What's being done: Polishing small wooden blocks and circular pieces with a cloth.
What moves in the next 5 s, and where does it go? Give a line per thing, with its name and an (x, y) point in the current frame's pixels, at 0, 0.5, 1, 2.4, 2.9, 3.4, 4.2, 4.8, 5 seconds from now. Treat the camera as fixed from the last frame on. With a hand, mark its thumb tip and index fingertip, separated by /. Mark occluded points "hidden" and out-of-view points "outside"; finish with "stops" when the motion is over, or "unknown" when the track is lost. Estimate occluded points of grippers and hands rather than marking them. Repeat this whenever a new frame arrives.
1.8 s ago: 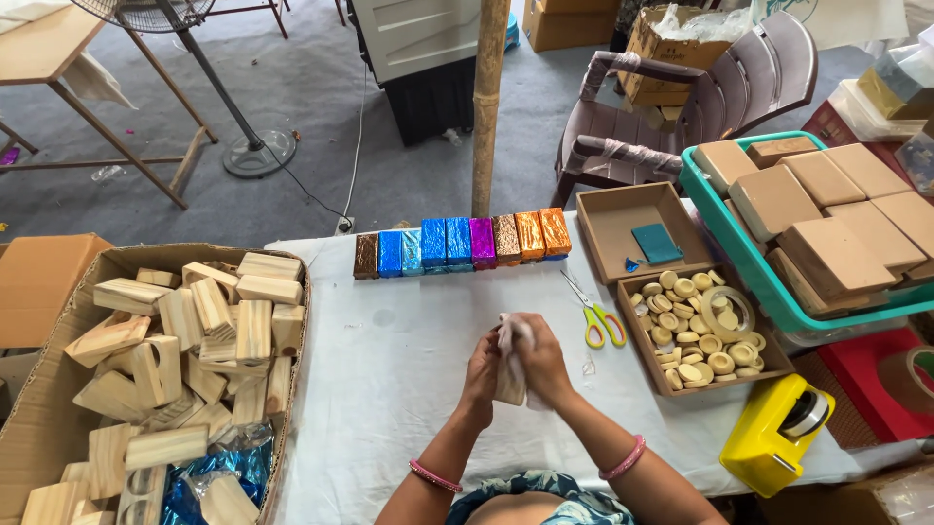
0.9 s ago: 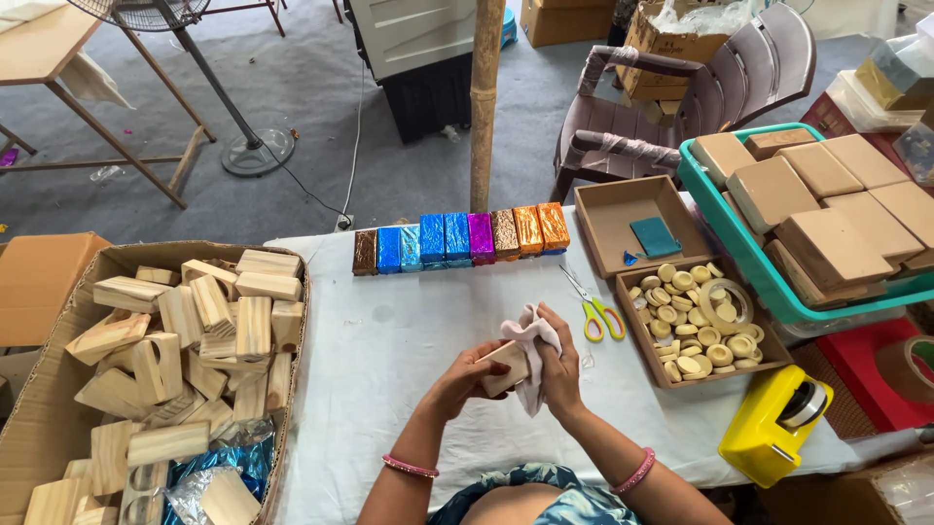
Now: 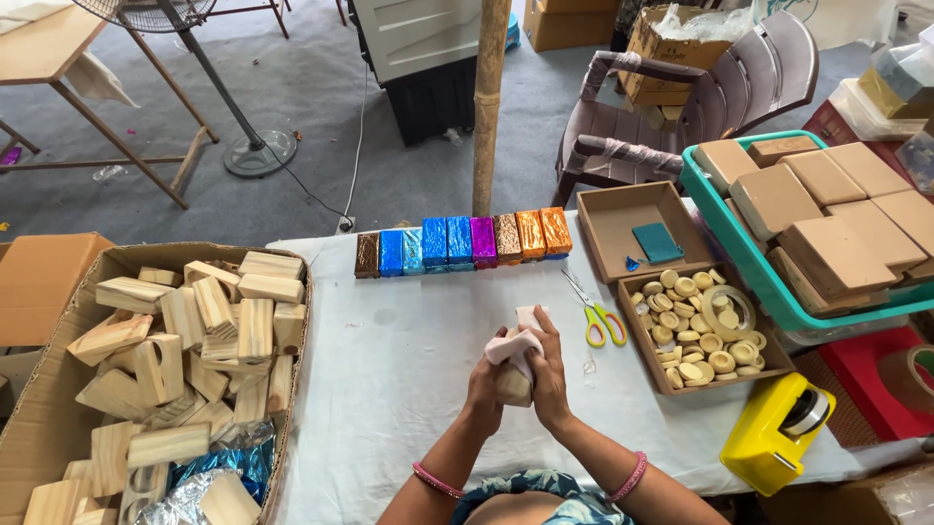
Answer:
small wooden block: (514, 381) (515, 363) (513, 362) (495, 338) (518, 363) (510, 373) (505, 339) (499, 320) (486, 325)
pale pink polishing cloth: (515, 344) (532, 334) (525, 347) (510, 373) (548, 330) (535, 337) (538, 358) (508, 352) (522, 333)
left hand: (494, 346)/(507, 332) (501, 347)/(511, 323) (502, 335)/(506, 324) (491, 339)/(488, 321) (512, 359)/(502, 335) (495, 343)/(503, 322) (499, 344)/(478, 322) (465, 325)/(504, 322) (477, 332)/(488, 321)
right hand: (535, 352)/(525, 326) (540, 325)/(522, 315) (531, 335)/(531, 302) (508, 359)/(509, 324) (547, 326)/(554, 305) (504, 358)/(507, 340) (543, 333)/(544, 319) (494, 393)/(486, 373) (504, 382)/(496, 354)

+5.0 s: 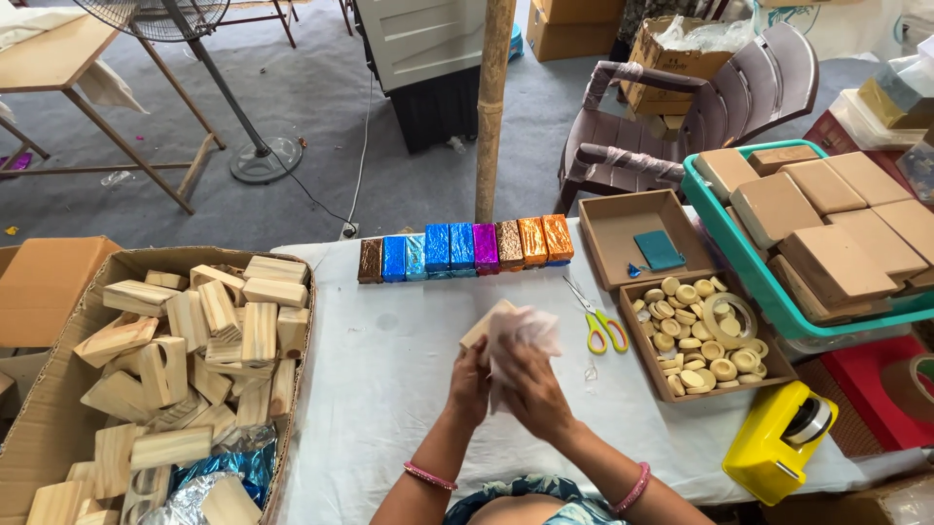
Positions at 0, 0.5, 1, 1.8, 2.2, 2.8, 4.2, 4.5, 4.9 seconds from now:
small wooden block: (485, 330) (502, 334) (486, 331) (513, 338) (474, 334) (493, 340) (506, 372) (501, 328) (501, 330)
pale pink polishing cloth: (521, 338) (518, 372) (506, 389) (526, 367) (527, 408) (525, 374) (541, 371) (516, 348) (513, 365)
left hand: (476, 337)/(487, 326) (504, 346)/(488, 316) (480, 333)/(472, 312) (512, 351)/(502, 320) (469, 333)/(452, 319) (456, 331)/(494, 326) (503, 366)/(508, 343) (500, 335)/(500, 314) (499, 337)/(503, 314)
right hand: (502, 387)/(494, 359) (526, 363)/(523, 335) (513, 385)/(511, 345) (535, 315)/(524, 307) (502, 365)/(499, 353) (485, 384)/(475, 362) (524, 347)/(516, 337) (515, 349)/(522, 318) (512, 334)/(517, 305)

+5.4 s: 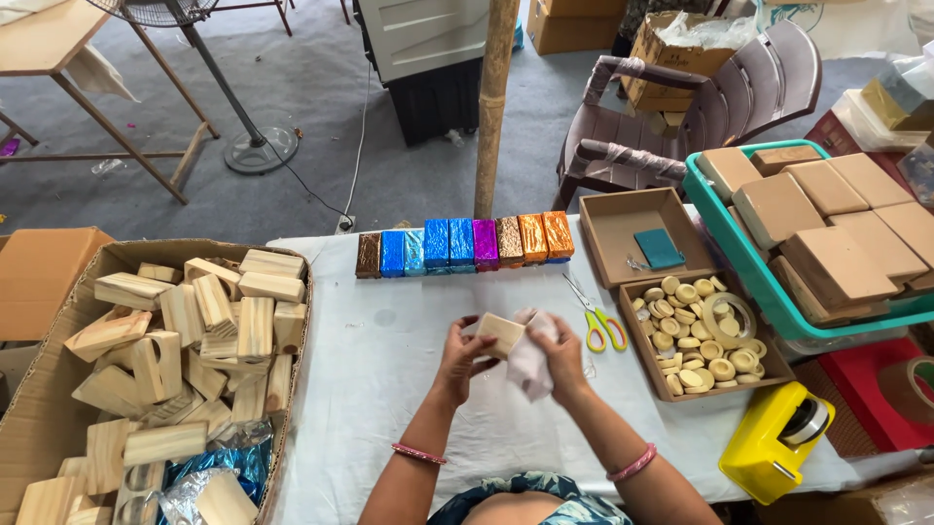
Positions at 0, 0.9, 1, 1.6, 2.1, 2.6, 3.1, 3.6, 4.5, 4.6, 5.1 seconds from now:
small wooden block: (499, 337) (501, 323) (510, 325) (506, 326) (489, 329) (492, 348) (495, 358) (495, 355) (495, 357) (491, 358) (498, 321)
pale pink polishing cloth: (531, 362) (514, 347) (523, 346) (517, 352) (502, 384) (503, 324) (510, 349) (511, 366) (511, 361) (497, 358) (506, 364)
left hand: (489, 332)/(472, 317) (488, 331)/(495, 313) (500, 344)/(503, 321) (502, 335)/(508, 318) (484, 321)/(494, 322) (484, 323)/(493, 318) (481, 325)/(498, 310) (483, 329)/(511, 322) (484, 332)/(507, 319) (478, 334)/(501, 319) (494, 327)/(498, 316)
right hand: (528, 332)/(528, 317) (509, 332)/(516, 304) (522, 319)/(535, 290) (527, 320)/(536, 296) (511, 343)/(497, 337) (499, 340)/(503, 312) (500, 338)/(504, 304) (507, 349)/(504, 325) (502, 343)/(499, 308) (488, 354)/(490, 313) (516, 328)/(515, 309)

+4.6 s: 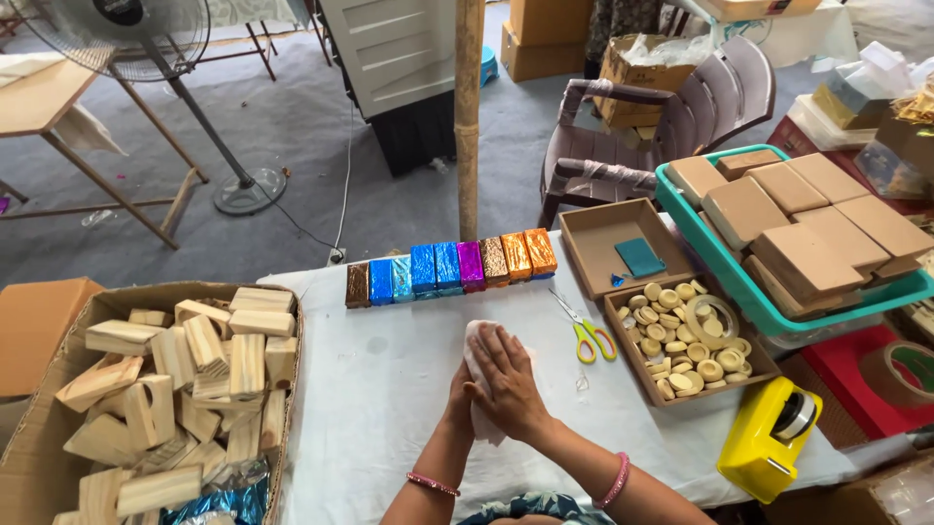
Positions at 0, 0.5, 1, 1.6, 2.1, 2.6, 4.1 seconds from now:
small wooden block: (479, 379) (484, 341) (488, 363) (496, 368) (502, 374) (473, 353) (490, 345)
pale pink polishing cloth: (483, 379) (494, 384) (524, 389) (508, 384) (523, 381) (494, 413) (498, 396)
left hand: (464, 356)/(487, 340) (480, 348)/(484, 336) (480, 350)/(473, 340) (492, 354)/(494, 333) (506, 361)/(509, 343) (466, 353)/(451, 336) (485, 353)/(486, 341)
right hand: (475, 375)/(473, 335) (501, 347)/(499, 328) (511, 357)/(504, 346) (509, 360)/(522, 326) (510, 335)/(501, 338) (494, 368)/(492, 356) (504, 358)/(512, 335)

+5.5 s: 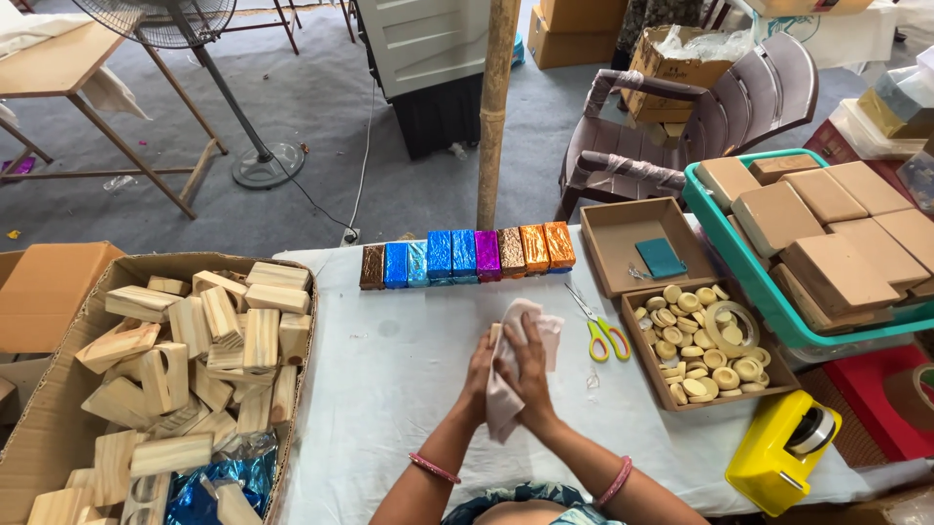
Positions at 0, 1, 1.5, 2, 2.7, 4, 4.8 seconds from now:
small wooden block: (495, 357) (501, 363) (480, 361) (513, 353) (507, 343) (483, 376) (479, 367)
pale pink polishing cloth: (514, 365) (525, 365) (506, 344) (538, 335) (530, 352) (492, 382) (489, 396)
left hand: (487, 340)/(500, 327) (501, 360)/(498, 334) (467, 328)/(504, 324) (502, 347)/(512, 331) (509, 351)/(505, 331) (479, 348)/(507, 331) (471, 344)/(495, 326)
right hand: (494, 361)/(503, 326) (528, 332)/(527, 319) (490, 389)/(484, 356) (533, 323)/(537, 306) (535, 337)/(531, 321) (485, 368)/(494, 325) (482, 375)/(485, 330)

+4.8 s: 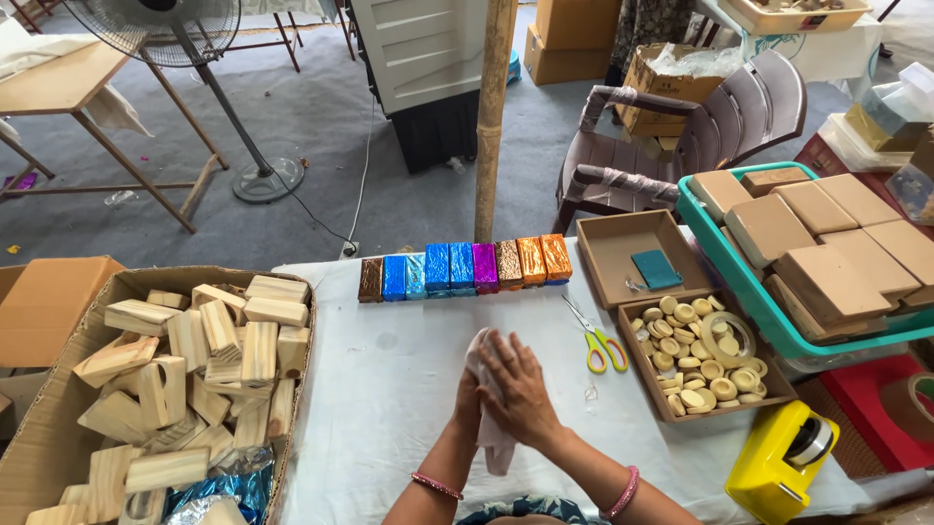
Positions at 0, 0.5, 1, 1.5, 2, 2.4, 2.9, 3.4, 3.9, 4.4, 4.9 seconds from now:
small wooden block: (482, 379) (488, 352) (502, 387) (495, 364) (501, 376) (506, 406) (473, 368) (501, 387) (476, 391) (497, 373) (466, 370)
pale pink polishing cloth: (492, 408) (491, 403) (528, 363) (511, 408) (539, 390) (526, 395) (501, 417) (516, 351) (500, 360) (513, 372) (494, 393)
left hand: (474, 356)/(498, 339) (475, 357)/(491, 342) (502, 370)/(513, 361) (490, 365)/(492, 361) (488, 379)/(471, 363) (522, 399)/(524, 377) (454, 359)/(448, 346) (508, 392)/(511, 374) (460, 363)/(479, 345) (501, 379)/(503, 365) (459, 370)/(456, 360)
right hand: (485, 387)/(488, 343) (488, 409)/(477, 368) (522, 345)/(537, 312) (508, 364)/(506, 350) (521, 349)/(517, 347) (508, 350)/(503, 355) (495, 382)/(499, 360) (511, 351)/(510, 331) (480, 406)/(473, 376) (524, 340)/(519, 329) (499, 414)/(485, 387)

